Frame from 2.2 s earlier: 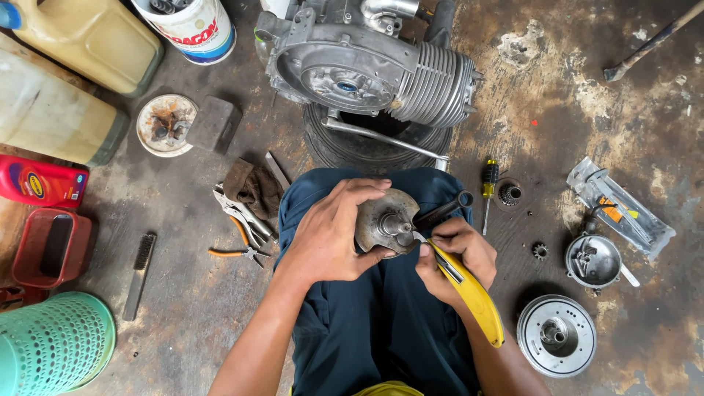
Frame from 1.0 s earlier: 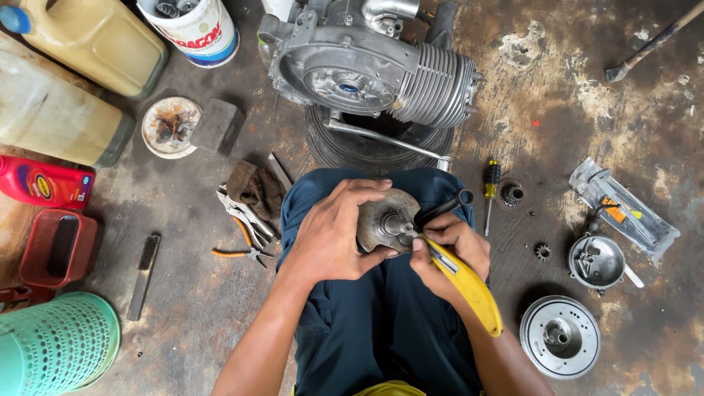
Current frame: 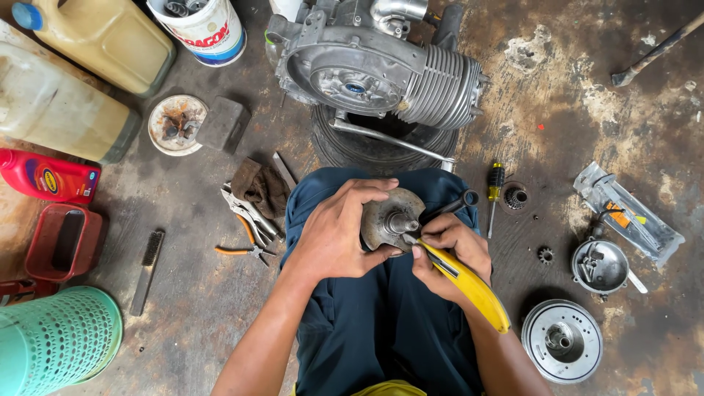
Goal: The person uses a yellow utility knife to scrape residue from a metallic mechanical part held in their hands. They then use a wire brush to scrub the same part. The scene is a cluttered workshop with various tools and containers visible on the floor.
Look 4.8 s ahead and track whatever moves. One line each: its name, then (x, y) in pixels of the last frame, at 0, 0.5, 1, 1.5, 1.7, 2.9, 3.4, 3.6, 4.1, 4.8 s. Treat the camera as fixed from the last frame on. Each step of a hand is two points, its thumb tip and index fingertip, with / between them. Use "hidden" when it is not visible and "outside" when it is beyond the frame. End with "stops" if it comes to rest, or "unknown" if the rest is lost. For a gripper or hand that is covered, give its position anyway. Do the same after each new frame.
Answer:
yellow utility knife: (470, 284) (471, 280) (473, 277) (473, 279) (472, 281) (474, 279) (476, 276) (477, 273) (477, 263) (478, 259)
left hand: (393, 247)/(386, 197) (395, 245)/(386, 197) (391, 247)/(384, 201) (391, 246)/(383, 200) (391, 246)/(384, 200) (390, 248)/(381, 201) (390, 247)/(382, 200) (385, 250)/(388, 195) (379, 243)/(383, 175) (381, 241)/(379, 179)
right hand: (416, 244)/(430, 248) (416, 243)/(429, 245) (415, 242)/(429, 245) (414, 242)/(429, 245) (414, 242)/(429, 247) (425, 232)/(440, 240) (423, 234)/(437, 240) (421, 234)/(437, 237) (420, 233)/(435, 233) (420, 227)/(435, 228)

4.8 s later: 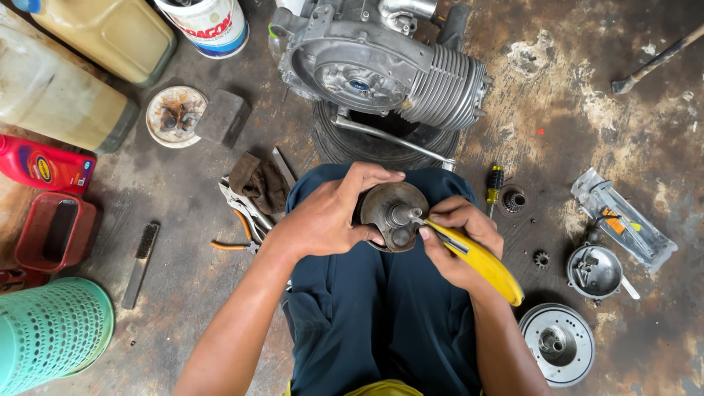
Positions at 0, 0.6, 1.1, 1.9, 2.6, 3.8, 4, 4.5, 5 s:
yellow utility knife: (481, 260) (480, 264) (477, 265) (483, 267) (494, 257) (488, 260) (488, 263) (486, 273) (486, 280)
left hand: (384, 238)/(386, 176) (383, 237)/(384, 177) (383, 238)/(383, 178) (387, 239)/(386, 179) (405, 255)/(395, 172) stops
right hand: (424, 226)/(438, 227) (422, 232)/(438, 233) (420, 235)/(436, 235) (422, 234)/(438, 237) (437, 233)/(452, 226) (432, 242)/(446, 240) (430, 244)/(444, 242) (427, 243)/(444, 245) (425, 244)/(442, 248)

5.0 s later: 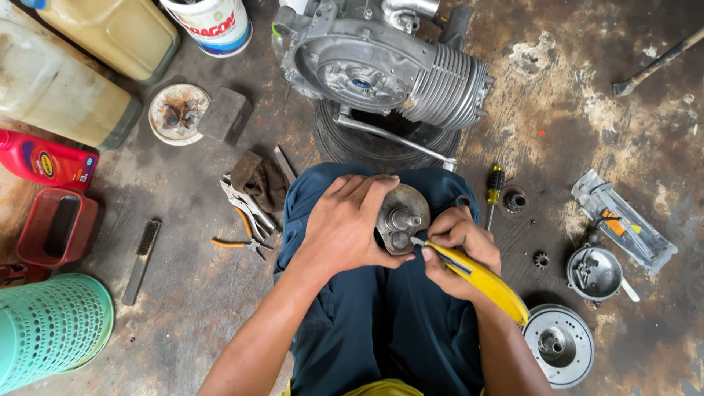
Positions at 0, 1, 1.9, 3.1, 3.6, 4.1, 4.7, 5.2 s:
yellow utility knife: (484, 280) (484, 280) (483, 284) (472, 302) (471, 308) (473, 307) (469, 310) (466, 309)
left hand: (402, 252)/(393, 182) (403, 253)/(395, 181) (387, 256)/(390, 184) (391, 252)/(396, 180) (392, 251)/(397, 180) (394, 252)/(397, 182) (394, 248)/(387, 183) (392, 247)/(378, 187)
right hand: (424, 244)/(440, 249) (423, 250)/(441, 254) (421, 251)/(441, 255) (422, 259)/(439, 267) stops

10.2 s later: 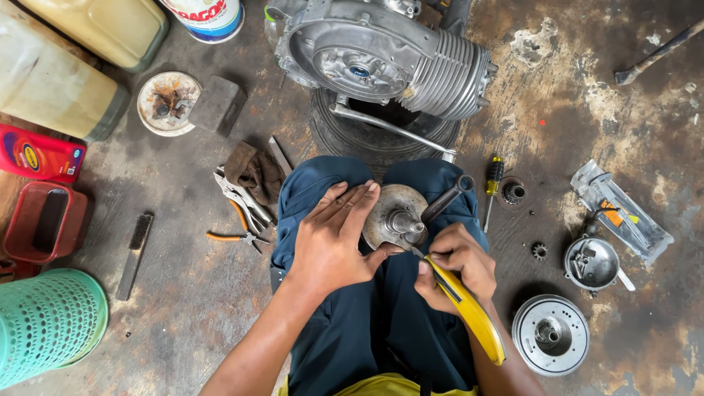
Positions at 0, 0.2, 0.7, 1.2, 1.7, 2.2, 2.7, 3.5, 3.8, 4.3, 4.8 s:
yellow utility knife: (470, 306) (469, 307) (467, 307) (470, 306) (469, 304) (475, 305) (485, 295) (487, 291) stops
left hand: (398, 240)/(375, 183) (399, 240)/(376, 184) (399, 241)/(374, 186) (398, 246)/(386, 180) (402, 240)/(382, 182) (400, 240)/(381, 183) (401, 241)/(383, 182) (390, 242)/(394, 177) (388, 244)/(398, 176) (390, 246)/(399, 176) (388, 249)/(408, 177)

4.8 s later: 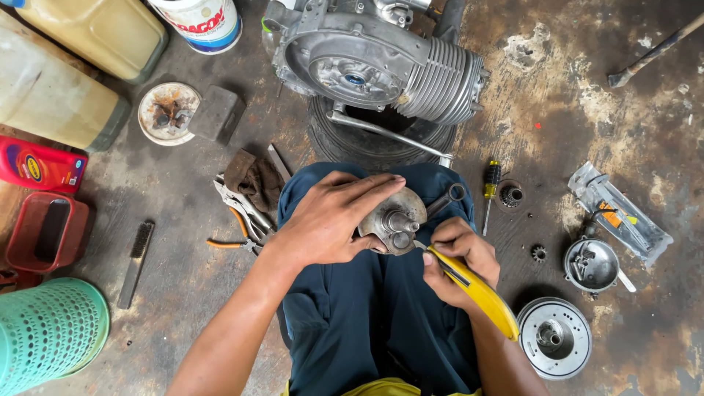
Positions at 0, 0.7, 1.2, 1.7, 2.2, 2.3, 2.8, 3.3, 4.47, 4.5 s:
yellow utility knife: (479, 289) (482, 281) (484, 280) (490, 259) (483, 258) (480, 261) (480, 259) (482, 260) (480, 270) (480, 271)
left hand: (384, 251)/(402, 179) (385, 251)/(402, 179) (385, 252)/(401, 179) (384, 252)/(402, 177) (382, 238)/(401, 164) stops
right hand: (424, 252)/(442, 259) (426, 248)/(446, 254) (426, 251)/(444, 253) (434, 244)/(447, 236) (427, 240)/(435, 228) (424, 244)/(430, 232) stops

